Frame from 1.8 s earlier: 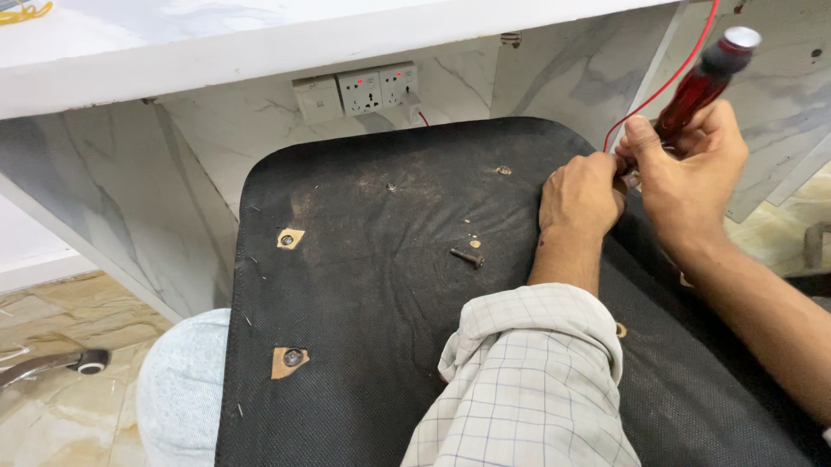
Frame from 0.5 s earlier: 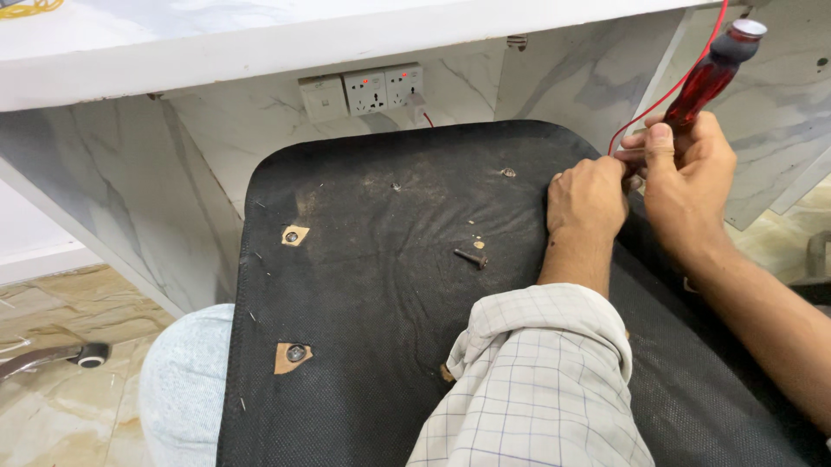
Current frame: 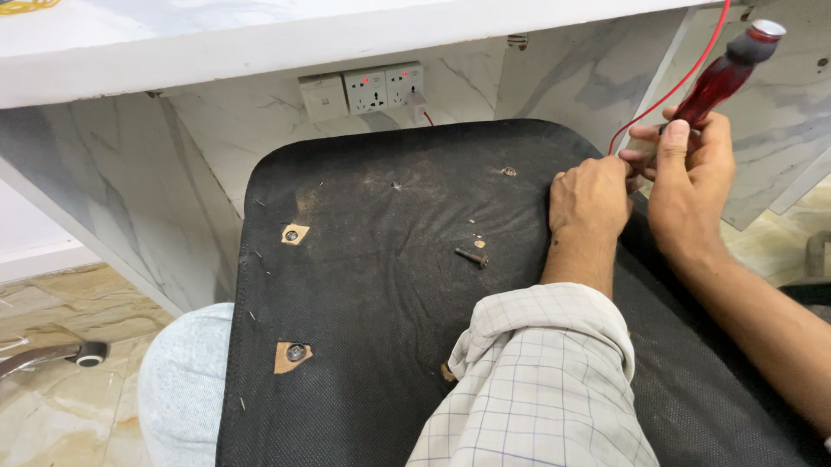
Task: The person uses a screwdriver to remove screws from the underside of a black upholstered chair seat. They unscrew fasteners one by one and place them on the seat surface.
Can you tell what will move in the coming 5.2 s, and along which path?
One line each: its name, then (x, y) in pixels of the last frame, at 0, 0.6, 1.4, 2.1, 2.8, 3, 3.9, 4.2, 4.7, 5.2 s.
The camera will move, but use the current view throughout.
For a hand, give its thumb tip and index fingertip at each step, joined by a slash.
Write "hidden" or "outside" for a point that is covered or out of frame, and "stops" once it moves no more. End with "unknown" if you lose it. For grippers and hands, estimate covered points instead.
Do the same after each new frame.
red-handled screwdriver: (708, 95) (714, 92) (701, 89) (695, 90) (690, 94) (706, 98) (692, 87) (709, 90) (713, 92) (697, 85)
left hand: (627, 194)/(626, 187) (614, 183)/(621, 183) (620, 185)/(616, 184) (612, 191)/(616, 185) (615, 195)/(616, 190) (624, 193)/(620, 190) (615, 197)/(616, 183) stops
right hand: (677, 131)/(674, 123) (667, 127)/(686, 133) (663, 123)/(671, 123) (662, 120)/(659, 117) (661, 121)/(655, 121) (658, 126)/(684, 120) (643, 146)/(647, 159) (648, 143)/(649, 158) (652, 145)/(639, 142) (645, 149)/(637, 152)

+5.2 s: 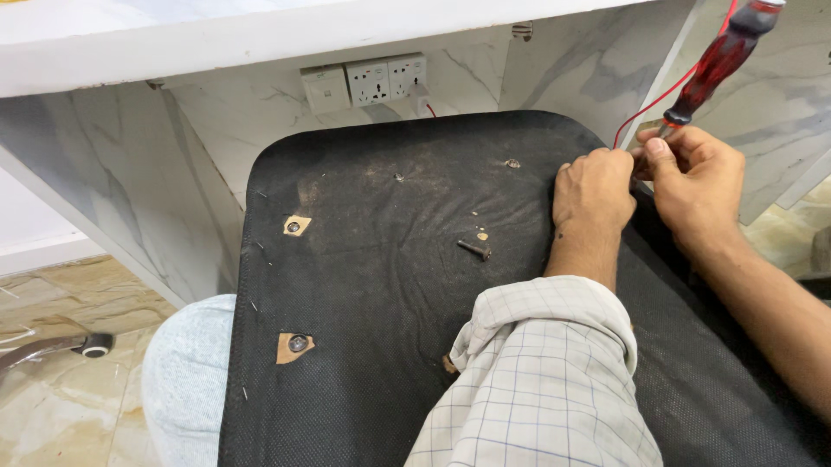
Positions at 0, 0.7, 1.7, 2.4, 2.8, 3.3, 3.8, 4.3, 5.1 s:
red-handled screwdriver: (708, 77) (712, 77) (705, 79) (704, 84) (704, 85) (712, 85) (718, 91) (716, 92) (709, 82)
left hand: (618, 188)/(621, 176) (622, 196)/(621, 177) (618, 190)/(622, 177) (622, 191)/(621, 177) (622, 192)/(623, 180) (635, 182)/(626, 179) (628, 191)/(628, 176) stops
right hand: (653, 142)/(644, 145) (657, 140)/(646, 142) (648, 136)/(654, 149) (649, 138)/(650, 154) (649, 137)/(651, 150) (695, 110)/(681, 116) (679, 120)/(700, 126) (671, 116)/(699, 126) (681, 118)/(694, 119)

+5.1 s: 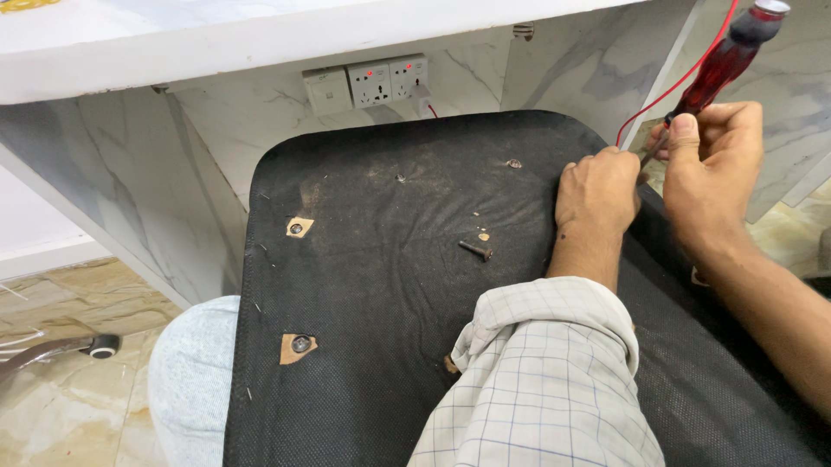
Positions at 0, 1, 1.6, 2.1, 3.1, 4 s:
red-handled screwdriver: (710, 80) (697, 80) (704, 77) (707, 74) (735, 90) (741, 97)
right hand: (682, 117)/(695, 118) (652, 137)/(651, 140) (650, 144)/(642, 146) (654, 131)/(660, 146) (706, 114)/(712, 116) (714, 118)/(722, 92)

